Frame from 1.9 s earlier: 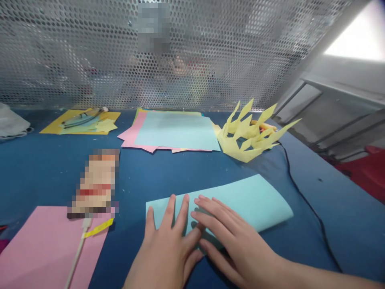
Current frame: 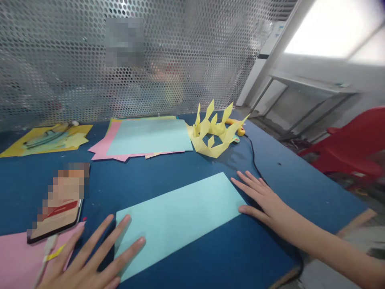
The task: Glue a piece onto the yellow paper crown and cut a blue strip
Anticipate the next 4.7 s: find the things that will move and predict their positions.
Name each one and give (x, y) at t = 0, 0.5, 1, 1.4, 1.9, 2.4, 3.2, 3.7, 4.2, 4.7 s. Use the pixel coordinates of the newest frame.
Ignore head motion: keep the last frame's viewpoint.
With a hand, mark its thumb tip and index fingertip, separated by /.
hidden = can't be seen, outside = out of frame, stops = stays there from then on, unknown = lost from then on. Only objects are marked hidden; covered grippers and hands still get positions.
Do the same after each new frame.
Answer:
folded light blue paper sheet: (180, 218) (185, 226) (195, 223) (213, 225) (224, 230) (225, 229) (229, 222) (220, 209) (222, 204) (214, 184)
right hand: (235, 205)/(229, 180) (245, 210)/(234, 192) (254, 208)/(244, 213) (256, 197)/(252, 181) (257, 192)/(249, 195) (279, 190)/(259, 190) (248, 197)/(240, 215) (243, 196)/(226, 207) (239, 198)/(229, 216) (236, 199)/(226, 213)

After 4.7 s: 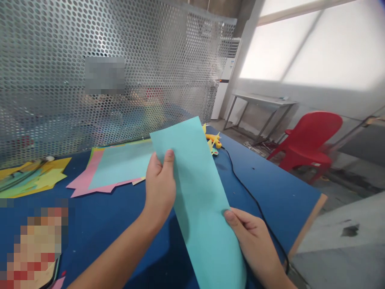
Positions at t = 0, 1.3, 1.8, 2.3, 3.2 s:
folded light blue paper sheet: (200, 201) (135, 138) (156, 220) (147, 218) (143, 223)
green and black utility knife: (214, 151) (214, 151) (226, 160) (241, 173) (240, 210)
left hand: (174, 145)/(177, 148) (120, 103)/(124, 110) (189, 204)/(177, 206) (186, 209)/(184, 202) (183, 210)/(180, 206)
right hand: (221, 211)/(217, 226) (213, 157)/(213, 152) (207, 152)/(208, 148) (231, 180)/(236, 177) (240, 219)/(234, 203)

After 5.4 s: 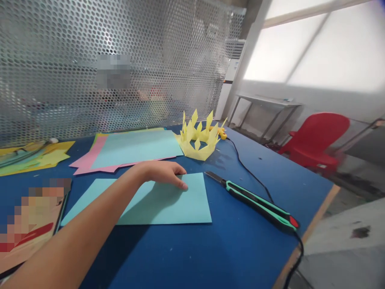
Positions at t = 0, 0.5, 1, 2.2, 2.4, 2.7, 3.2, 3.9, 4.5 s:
folded light blue paper sheet: (147, 201) (145, 201) (146, 202) (143, 203) (144, 202) (146, 203) (146, 201) (149, 199) (141, 195)
green and black utility knife: (259, 204) (259, 204) (259, 204) (266, 220) (267, 225) (266, 223) (278, 225) (259, 218) (251, 213)
left hand: (188, 189)/(182, 187) (188, 190)/(182, 188) (188, 189)/(180, 189) (185, 187)/(180, 187) (186, 188)/(179, 189) (185, 192)/(180, 188) (185, 194)/(184, 184) (186, 185)/(188, 177) (201, 180)/(197, 177)

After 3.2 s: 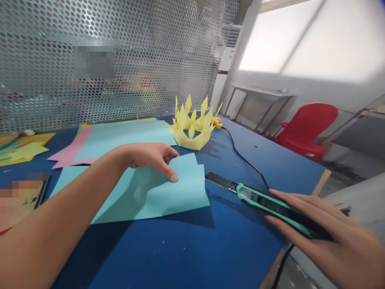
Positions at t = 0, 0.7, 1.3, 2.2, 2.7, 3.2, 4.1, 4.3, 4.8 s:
green and black utility knife: (278, 211) (258, 204) (249, 200) (256, 204) (257, 205) (254, 204) (251, 201) stops
left hand: (179, 183)/(178, 174) (179, 174)/(183, 167) (197, 169)/(192, 167) (202, 177)/(195, 168) unknown
right hand: (276, 214)/(272, 193) (260, 213)/(250, 191) (253, 205)/(238, 188) (265, 211)/(243, 196) (269, 213)/(247, 199) (266, 212)/(243, 197) (263, 207)/(240, 195) (260, 204)/(239, 192) (263, 208)/(240, 195)

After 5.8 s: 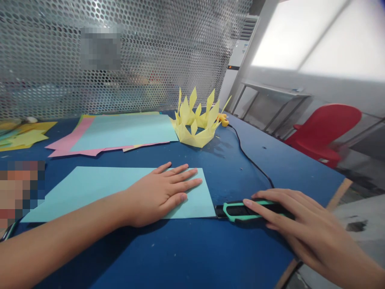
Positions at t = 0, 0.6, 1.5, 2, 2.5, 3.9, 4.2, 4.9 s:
folded light blue paper sheet: (125, 191) (122, 198) (128, 208) (124, 206) (132, 199) stops
green and black utility knife: (257, 210) (253, 204) (246, 192) (220, 166) (220, 170) (221, 171) stops
left hand: (189, 194)/(202, 181) (193, 192)/(201, 177) (195, 202)/(199, 175) (184, 184)/(184, 166) (185, 183)/(194, 170) stops
right hand: (275, 215)/(247, 204) (267, 212)/(243, 195) (254, 199)/(232, 182) (220, 176)/(212, 165) (216, 183)/(215, 169) stops

